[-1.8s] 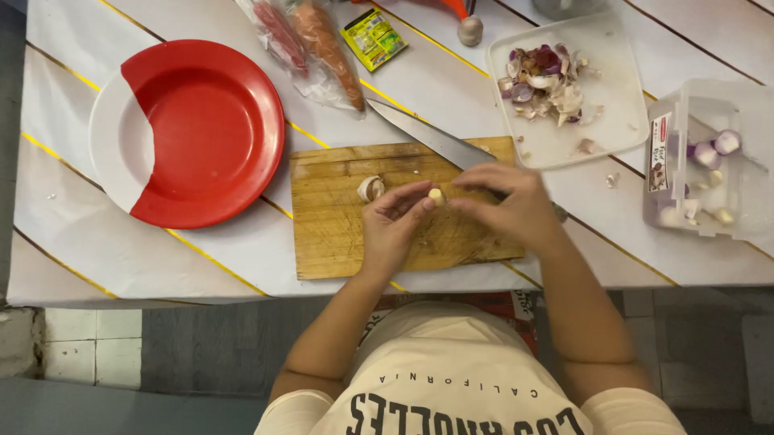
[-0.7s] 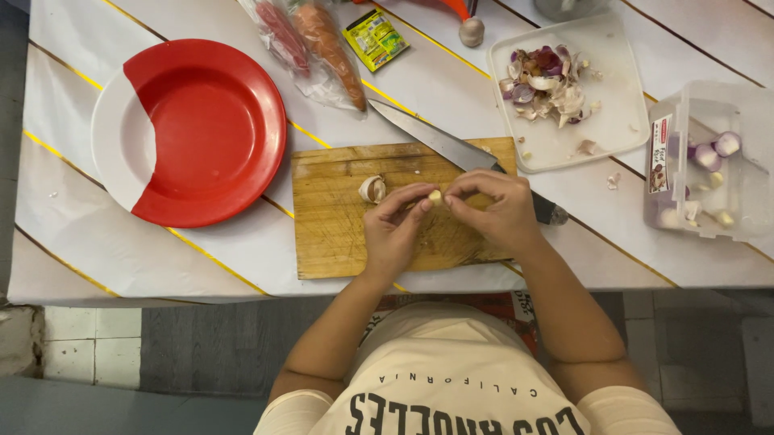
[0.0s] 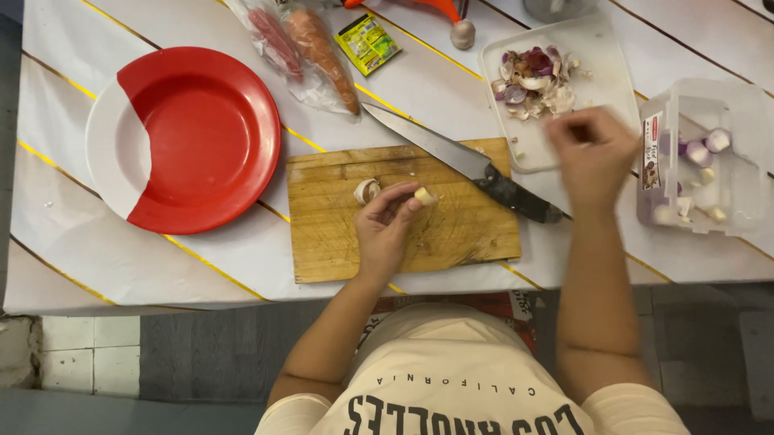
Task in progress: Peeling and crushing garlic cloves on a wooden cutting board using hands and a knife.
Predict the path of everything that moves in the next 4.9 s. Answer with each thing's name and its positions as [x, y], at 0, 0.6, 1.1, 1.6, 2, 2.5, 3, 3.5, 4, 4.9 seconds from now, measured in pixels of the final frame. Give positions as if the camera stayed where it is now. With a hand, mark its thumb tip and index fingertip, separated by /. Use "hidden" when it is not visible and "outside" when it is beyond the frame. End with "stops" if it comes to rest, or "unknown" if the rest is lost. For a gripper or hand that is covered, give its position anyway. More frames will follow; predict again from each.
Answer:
pale yellow garlic clove: [423, 196] [427, 194] [427, 196] [431, 201] [429, 198] [424, 196] [424, 199] [432, 203] [438, 205] [432, 202]
left hand: [415, 200]/[415, 188] [423, 199]/[423, 182] [427, 205]/[418, 191] [434, 210]/[425, 197] [429, 207]/[423, 190] [423, 205]/[414, 180] [432, 209]/[422, 187] [436, 209]/[431, 190] [435, 208]/[437, 185] [430, 207]/[434, 183]
right hand: [551, 119]/[556, 123] [432, 201]/[431, 189] [436, 199]/[435, 195] [433, 203]/[438, 200] [433, 201]/[436, 197] [442, 196]/[445, 195] [436, 201]/[434, 191] [438, 204]/[441, 200] [449, 204]/[450, 199] [595, 86]/[588, 83]

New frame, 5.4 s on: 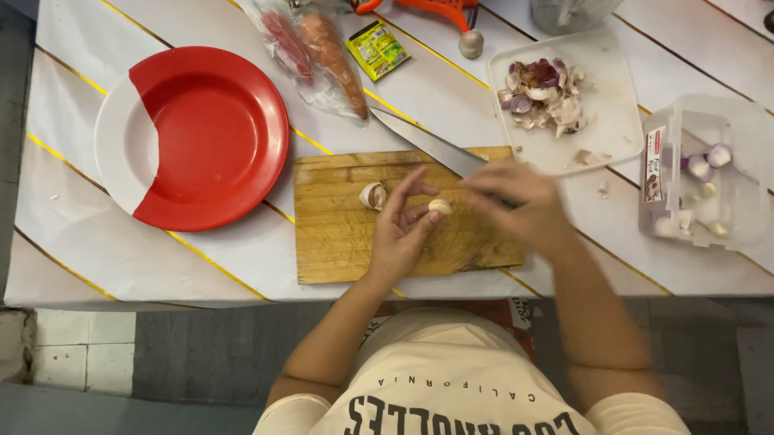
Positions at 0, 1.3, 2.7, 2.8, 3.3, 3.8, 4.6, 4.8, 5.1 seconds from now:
pale yellow garlic clove: [440, 207] [433, 208] [450, 222] [454, 226] [450, 223] [452, 227] [449, 229] [444, 224] [445, 223]
left hand: [438, 214]/[419, 169] [434, 216]/[411, 187] [447, 229]/[437, 203] [452, 234]/[443, 207] [449, 230]/[439, 209] [450, 236]/[441, 214] [449, 236]/[435, 217] [443, 232]/[424, 215] [444, 233]/[426, 217]
right hand: [462, 197]/[460, 184] [442, 212]/[445, 208] [456, 220]/[458, 219] [457, 219]/[460, 220] [456, 216]/[455, 219] [455, 220]/[459, 225] [455, 224]/[457, 221] [447, 232]/[451, 216] [448, 229]/[445, 224]

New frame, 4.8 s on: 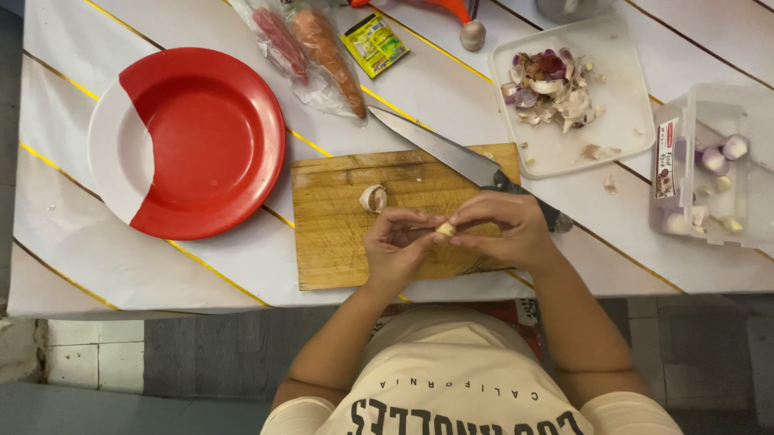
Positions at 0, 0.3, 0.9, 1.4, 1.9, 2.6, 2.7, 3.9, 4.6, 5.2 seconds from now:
pale yellow garlic clove: [445, 230] [445, 228] [438, 219] [438, 218] [440, 220] [437, 219] [433, 216] [435, 215] [441, 218] [441, 221]
left hand: [444, 237]/[424, 219] [445, 237]/[426, 222] [436, 225]/[421, 204] [437, 222]/[428, 192] [438, 222]/[428, 193] [435, 222]/[423, 192] [429, 220]/[418, 191] [430, 218]/[422, 195] [448, 227]/[437, 212] [446, 229]/[434, 208]
right hand: [448, 239]/[452, 223] [449, 237]/[445, 231] [445, 230]/[446, 230] [447, 224]/[443, 221] [453, 224]/[448, 221] [452, 226]/[446, 221] [455, 224]/[449, 221] [439, 225]/[441, 207] [440, 222]/[445, 220] [451, 231]/[450, 218]

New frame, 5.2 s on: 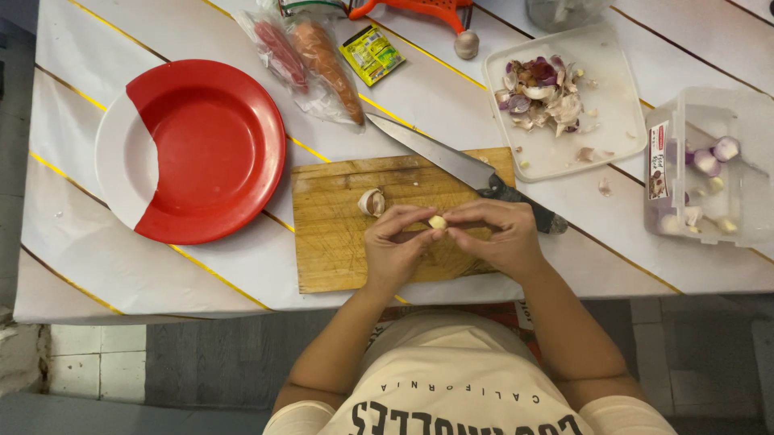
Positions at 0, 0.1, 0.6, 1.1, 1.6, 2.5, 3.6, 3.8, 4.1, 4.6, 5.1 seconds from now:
left hand: [443, 231]/[431, 210] [442, 231]/[430, 211] [446, 235]/[435, 219] [443, 236]/[431, 221] [443, 238]/[432, 221] [449, 241]/[435, 226] [423, 228]/[413, 214] [424, 228]/[413, 212] [424, 228]/[413, 212] [423, 226]/[413, 212] [424, 225]/[421, 213]
right hand: [447, 231]/[446, 218] [450, 224]/[446, 212] [448, 222]/[448, 219] [443, 229]/[436, 225] [458, 233]/[454, 235] [445, 227]/[447, 228] [555, 124]/[563, 123] [563, 119]/[561, 119] [559, 121]/[585, 135] [568, 123]/[576, 124] [568, 127]/[590, 77]

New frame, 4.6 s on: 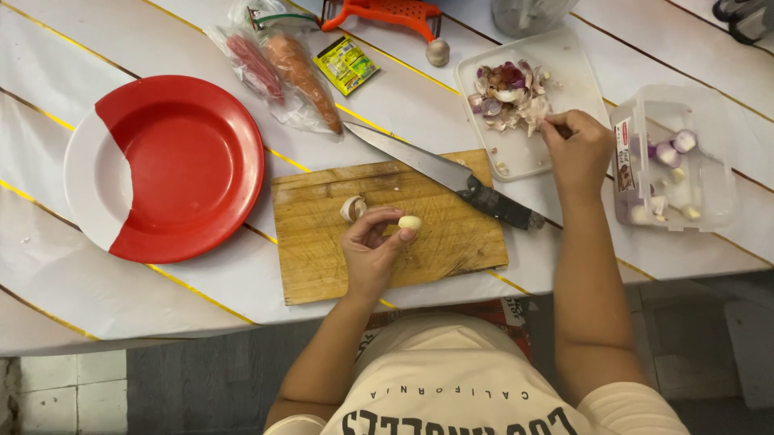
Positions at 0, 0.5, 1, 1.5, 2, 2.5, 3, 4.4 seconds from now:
pale yellow garlic clove: [410, 222] [413, 224] [421, 226] [445, 229] [436, 230] [433, 231] stops
left hand: [407, 229]/[397, 216] [409, 227]/[405, 216] [417, 232]/[410, 224] [437, 238]/[430, 226] [436, 242]/[428, 225] stops
right hand: [540, 122]/[548, 123] [540, 126]/[557, 78] [436, 233]/[430, 222] [454, 236]/[461, 238] [435, 238]/[440, 235] [427, 234]/[435, 232] [432, 238]/[438, 240] [434, 228]/[442, 231]

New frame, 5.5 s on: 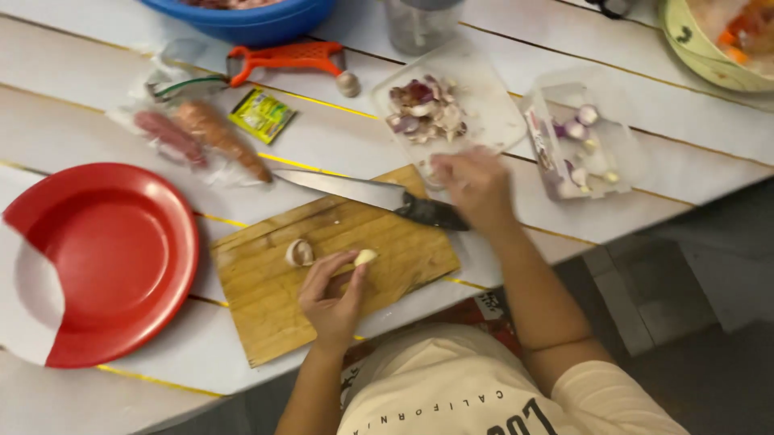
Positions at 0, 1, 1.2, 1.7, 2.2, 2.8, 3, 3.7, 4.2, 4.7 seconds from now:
unpeeled garlic piece: [300, 253] [291, 251] [317, 261] [327, 257] [325, 255] [325, 248] [323, 246] [325, 242] [323, 240] [322, 252]
large black-handled kitchen knife: [370, 193] [370, 193] [369, 196] [356, 239] [368, 265] [378, 264] [380, 267] [385, 268] [360, 253] [354, 199]
left hand: [365, 264]/[355, 253] [297, 263]/[274, 241] [318, 260]/[305, 247] [335, 267]/[320, 255] [330, 259]/[317, 249] [327, 252]/[316, 246] [325, 249]/[314, 244] [325, 245]/[314, 241] [328, 245]/[319, 241] [318, 259]/[310, 251]
right hand: [435, 161]/[430, 150] [517, 179]/[526, 152] [408, 233]/[396, 200] [422, 282]/[402, 242] [427, 310]/[404, 273] [442, 312]/[416, 276] [445, 315]/[418, 278] [447, 317]/[422, 284] [434, 302]/[397, 272] [407, 231]/[384, 204]

